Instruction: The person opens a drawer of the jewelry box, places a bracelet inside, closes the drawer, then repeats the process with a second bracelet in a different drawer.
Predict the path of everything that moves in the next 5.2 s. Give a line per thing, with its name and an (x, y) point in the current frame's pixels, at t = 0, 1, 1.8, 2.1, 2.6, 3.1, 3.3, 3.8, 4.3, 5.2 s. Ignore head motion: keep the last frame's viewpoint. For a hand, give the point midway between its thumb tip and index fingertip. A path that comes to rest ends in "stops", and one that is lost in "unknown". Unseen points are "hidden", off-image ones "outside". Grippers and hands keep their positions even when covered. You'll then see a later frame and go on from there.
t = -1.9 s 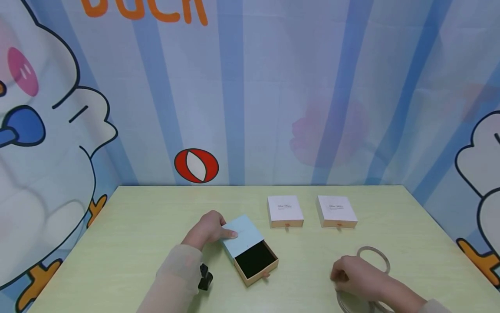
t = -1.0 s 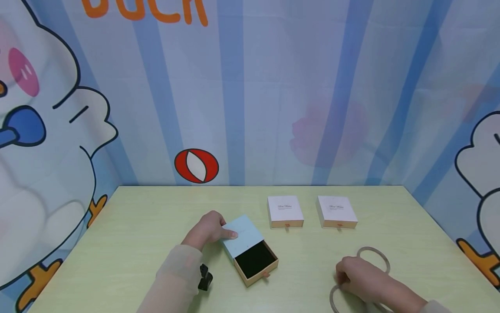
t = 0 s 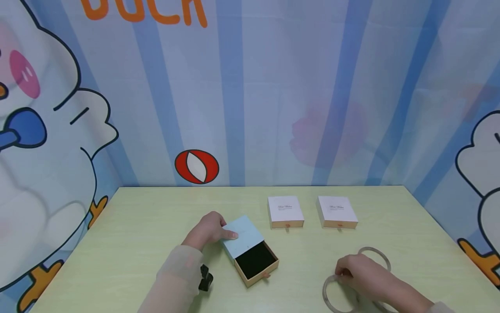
pale translucent bangle bracelet: (341, 294) (337, 292) (333, 289) (331, 288) (331, 287) (327, 284) (325, 284) (320, 282) (316, 280) (309, 276)
right hand: (329, 271) (326, 267) (323, 266) (321, 265) (321, 263) (318, 262) (317, 262) (314, 260) (312, 258) (307, 257)

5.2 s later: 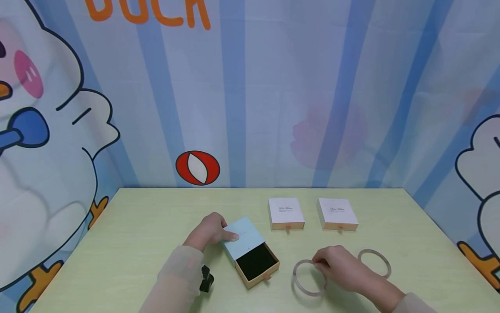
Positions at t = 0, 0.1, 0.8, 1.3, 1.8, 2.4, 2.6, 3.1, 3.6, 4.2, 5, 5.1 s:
pale translucent bangle bracelet: (310, 277) (309, 277) (301, 275) (297, 270) (291, 268) (285, 267) (284, 267) (280, 266) (275, 266) (268, 265) (260, 263) (259, 263)
right hand: (307, 258) (306, 258) (301, 255) (296, 251) (291, 248) (286, 248) (285, 248) (282, 248) (279, 249) (274, 250) (271, 250) (270, 249)

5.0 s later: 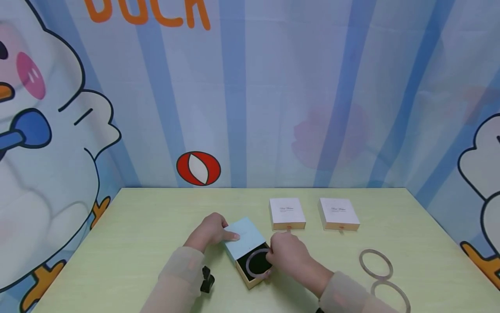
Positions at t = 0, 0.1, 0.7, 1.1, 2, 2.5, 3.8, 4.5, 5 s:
right hand: (272, 250) (271, 249) (267, 245) (265, 243) (264, 243) (264, 243) (259, 246) (274, 239) (274, 249)

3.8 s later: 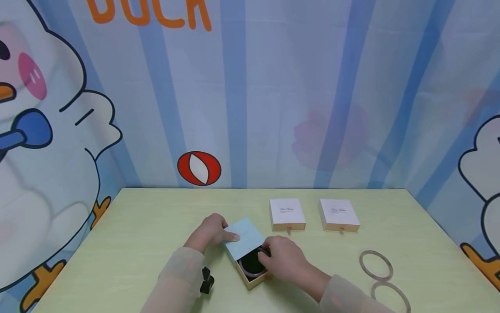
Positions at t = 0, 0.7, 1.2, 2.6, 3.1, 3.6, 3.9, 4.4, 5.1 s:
right hand: (259, 246) (274, 239) (274, 250) unknown

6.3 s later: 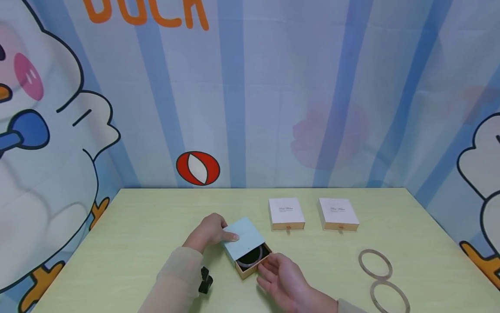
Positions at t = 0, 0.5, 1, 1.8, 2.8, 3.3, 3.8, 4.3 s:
light blue jewelry box with drawer: (247, 247) (246, 246) (245, 244) (244, 242) (244, 240) (244, 240) (242, 240) (240, 237)

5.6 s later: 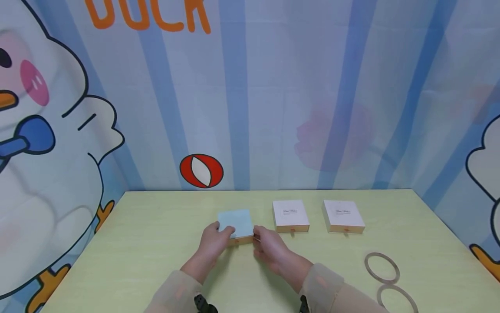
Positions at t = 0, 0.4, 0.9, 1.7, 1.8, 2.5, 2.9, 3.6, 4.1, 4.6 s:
left hand: (227, 219) (225, 216) (223, 213) (222, 211) (222, 211) (223, 210) (228, 209) (238, 208) (246, 208) (252, 209)
right hand: (254, 224) (252, 222) (249, 220) (246, 219) (246, 219) (251, 217) (252, 217) (260, 212) unknown

